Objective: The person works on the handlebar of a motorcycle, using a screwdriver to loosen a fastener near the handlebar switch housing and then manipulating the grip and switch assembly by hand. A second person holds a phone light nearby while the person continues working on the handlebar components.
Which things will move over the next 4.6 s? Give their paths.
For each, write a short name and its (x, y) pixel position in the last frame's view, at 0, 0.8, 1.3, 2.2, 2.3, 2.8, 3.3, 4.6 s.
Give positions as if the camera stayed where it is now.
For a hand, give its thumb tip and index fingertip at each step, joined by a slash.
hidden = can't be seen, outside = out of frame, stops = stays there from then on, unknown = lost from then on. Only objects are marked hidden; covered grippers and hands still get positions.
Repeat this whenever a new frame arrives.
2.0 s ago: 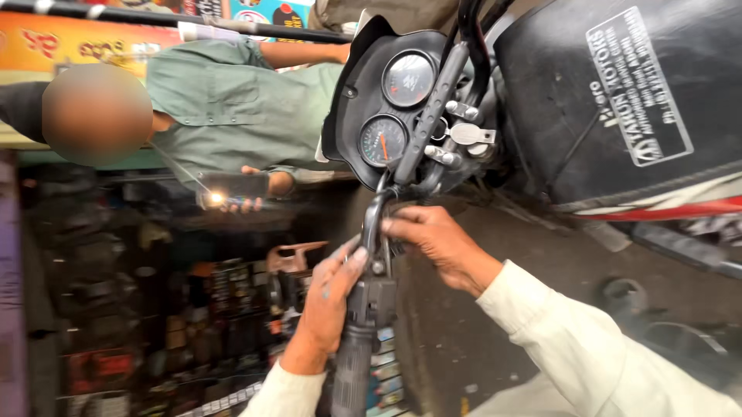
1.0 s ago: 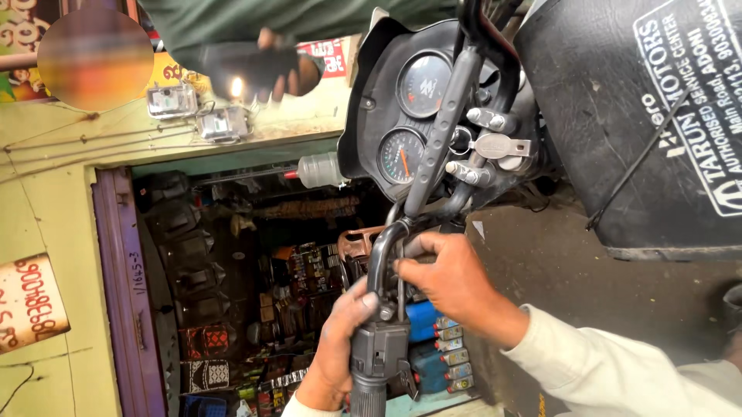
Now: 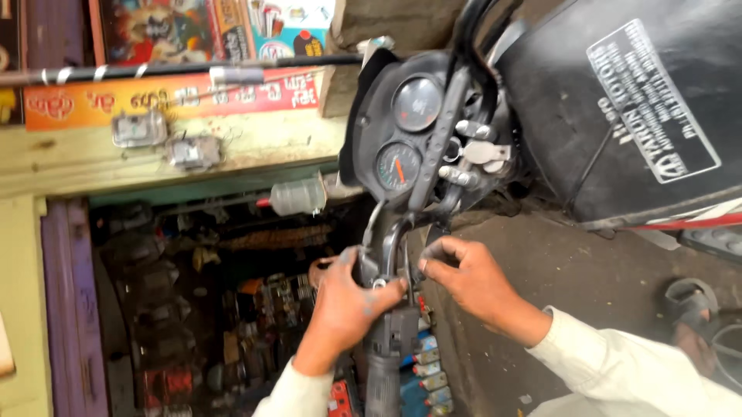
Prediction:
black clutch lever with bracket: (362, 278) (337, 340) (361, 273) (327, 330) (330, 328) (339, 321) (338, 321) (350, 316)
left hand: (401, 285)/(376, 258) (404, 283)/(365, 260) (393, 278)/(387, 246) (373, 262)/(372, 267) (370, 260)/(371, 264) (369, 252)/(376, 259) (352, 257)/(356, 271) (334, 285)/(323, 252)
right hand: (424, 266)/(422, 266) (408, 259)/(405, 264) (411, 259)/(410, 265) (401, 271)/(396, 272) (405, 269)/(407, 275) (407, 272)/(409, 262) (384, 284)/(388, 272) (375, 262)/(403, 275)

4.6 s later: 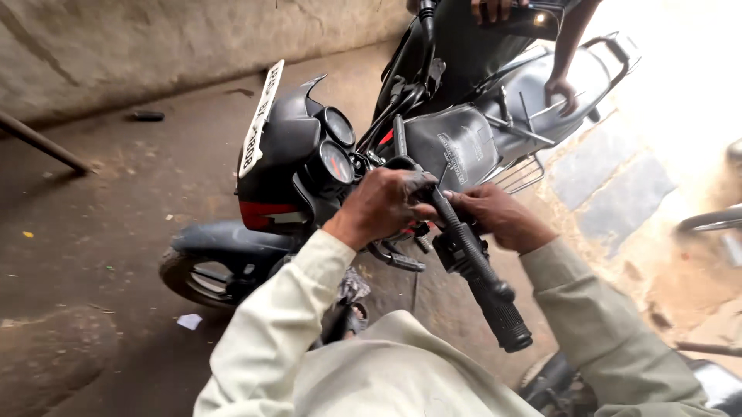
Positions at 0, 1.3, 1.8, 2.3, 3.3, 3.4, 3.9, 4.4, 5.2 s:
black clutch lever with bracket: (461, 237) (478, 243) (472, 243) (509, 263) (472, 228) (471, 225) (473, 208) (479, 204) (484, 239)
left hand: (438, 214)/(435, 175) (441, 207)/(462, 195) (415, 227)/(439, 227) (354, 182)/(361, 149) (436, 202)/(477, 201) (437, 201)/(481, 203) (466, 209)/(485, 199) (449, 208)/(488, 201) (437, 191)/(469, 186)
right hand: (448, 193)/(445, 213) (422, 183)/(442, 188) (430, 207)/(450, 206) (513, 278)/(510, 280) (440, 225)/(445, 221) (443, 221)/(447, 217) (450, 209)/(464, 205) (448, 210)/(449, 202) (475, 215)/(483, 203)

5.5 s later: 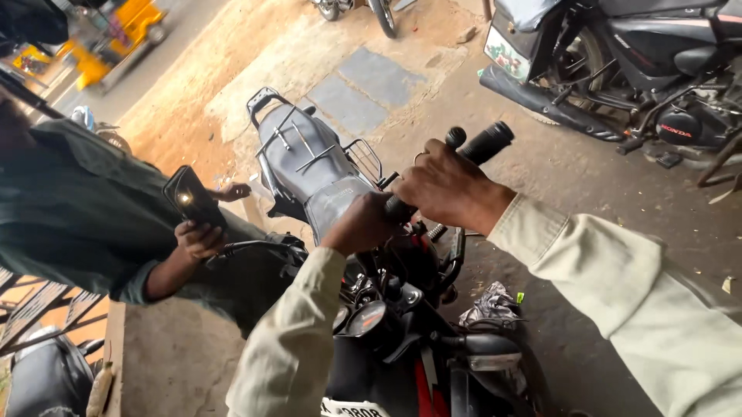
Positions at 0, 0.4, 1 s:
left hand: (407, 234)/(404, 217) (402, 233)/(397, 218) (382, 232)/(387, 214)

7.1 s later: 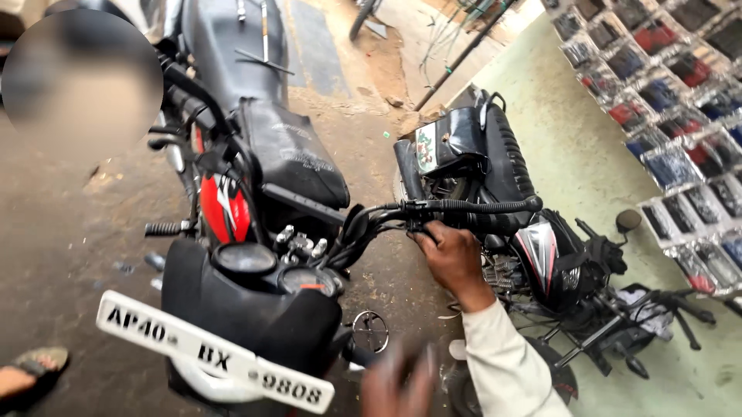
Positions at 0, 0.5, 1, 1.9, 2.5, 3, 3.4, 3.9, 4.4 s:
black clutch lever with bracket: (481, 207) (481, 207) (469, 210) (454, 205) (470, 196) (470, 187) (472, 178) (468, 177) (462, 186)
small black wired switch connector: (424, 233) (420, 235) (413, 234) (418, 239) (419, 243) (421, 248) (428, 235) (423, 240) (424, 232)
right hand: (417, 235)/(420, 232) (423, 235)/(425, 237) (446, 220)/(458, 198) (457, 246)/(443, 197) (497, 248)/(487, 226) (489, 239)/(489, 221) (491, 234)/(486, 216) (490, 237)/(463, 216) (482, 248)/(444, 220)

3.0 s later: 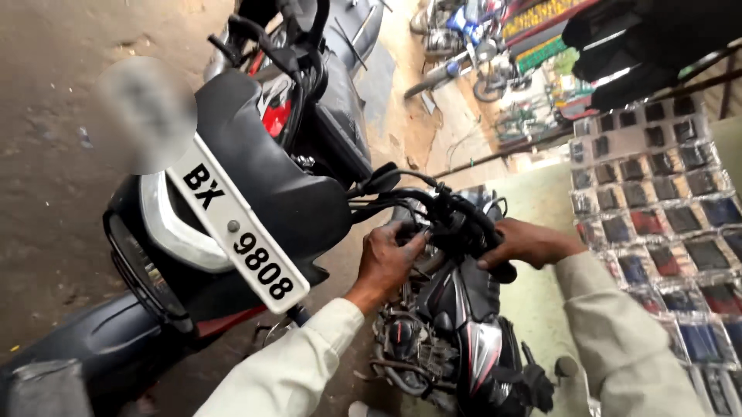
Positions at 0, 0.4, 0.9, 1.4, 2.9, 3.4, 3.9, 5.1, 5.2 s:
black clutch lever with bracket: (478, 220) (484, 213) (483, 209) (475, 211) (466, 209) (467, 213) (459, 214) (481, 209) (480, 212)
small black wired switch connector: (422, 231) (434, 222) (428, 223) (435, 215) (437, 215) (440, 214) (437, 219) (433, 209) (433, 211)
left hand: (425, 235)/(422, 233) (436, 226)/(435, 223) (433, 228)/(431, 223) (439, 215)/(435, 211) (438, 213)/(430, 218) (440, 213)/(434, 217) (434, 220)/(431, 218) (434, 228)/(427, 208) (433, 228)/(427, 210)
right hand: (479, 267)/(483, 255) (483, 265)/(482, 251) (482, 264)/(461, 240) (472, 267)/(444, 232) (465, 265)/(455, 242) (466, 267)/(453, 244) (465, 265)/(454, 245) (468, 262)/(452, 233) (469, 263)/(452, 229)

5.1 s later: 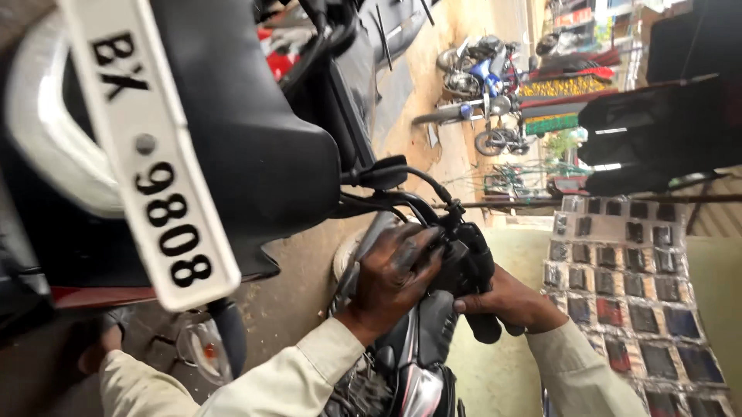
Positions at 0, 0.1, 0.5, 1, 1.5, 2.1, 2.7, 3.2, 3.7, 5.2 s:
small black wired switch connector: (441, 235) (439, 238) (436, 236) (438, 235) (439, 235) (432, 240) (425, 241) (425, 239) hidden hidden
left hand: (435, 259)/(434, 232) (433, 259)/(432, 235) (432, 259)/(431, 233) (436, 257)/(433, 231) (437, 257)/(433, 228) (426, 263)/(422, 235) (424, 264)/(416, 234) (428, 261)/(418, 233) (428, 253)/(423, 226) (426, 248)/(431, 224)
right hand: (457, 311)/(443, 270) (457, 312)/(444, 266) (456, 309)/(444, 258) (453, 309)/(441, 260) (453, 309)/(441, 264) (458, 311)/(444, 271) (485, 314)/(453, 279) (478, 315)/(442, 276) (472, 316)/(444, 280) (499, 302)/(462, 280)

